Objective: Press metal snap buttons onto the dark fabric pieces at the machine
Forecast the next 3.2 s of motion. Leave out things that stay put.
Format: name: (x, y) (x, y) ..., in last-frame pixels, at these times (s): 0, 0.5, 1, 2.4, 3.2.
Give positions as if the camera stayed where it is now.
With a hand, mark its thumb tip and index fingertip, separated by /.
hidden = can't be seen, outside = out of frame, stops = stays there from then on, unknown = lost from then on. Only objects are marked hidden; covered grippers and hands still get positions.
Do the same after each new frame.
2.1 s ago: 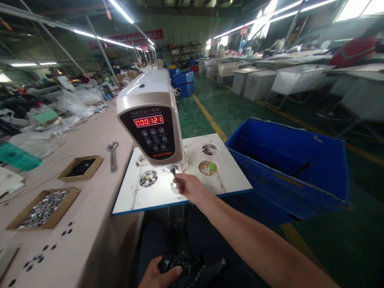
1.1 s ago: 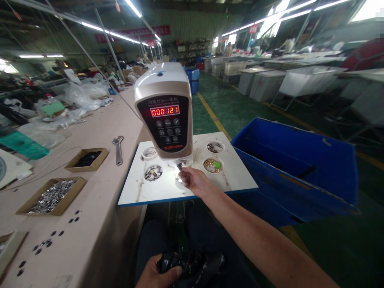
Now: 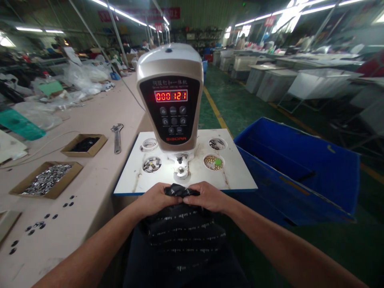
dark printed fabric piece: (183, 224) (183, 188) (183, 187) (179, 187) (179, 186)
left hand: (183, 200)/(180, 202) (181, 172)/(180, 171) (181, 168)/(181, 166) (176, 172)/(172, 169) (175, 172)/(173, 168)
right hand: (185, 200)/(190, 203) (183, 170)/(184, 172) (183, 167)/(185, 169) (182, 163)/(182, 164) (185, 162)/(182, 163)

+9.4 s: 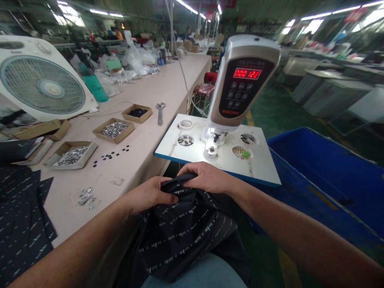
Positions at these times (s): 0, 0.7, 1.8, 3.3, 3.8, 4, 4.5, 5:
dark printed fabric piece: (183, 226) (187, 232) (162, 222) (174, 200) (175, 201) (174, 201) (175, 201) (179, 200)
left hand: (178, 202)/(180, 195) (176, 192)/(179, 192) (163, 197)/(166, 194) (169, 214)/(169, 212) (169, 213)/(171, 210) (168, 214)/(171, 211) (170, 215)/(172, 211) (173, 216)/(176, 210)
right hand: (184, 185)/(178, 180) (185, 191)/(174, 183) (166, 198)/(155, 180) (130, 150)/(129, 151) (130, 148)/(130, 150) (130, 147)/(130, 150) stops

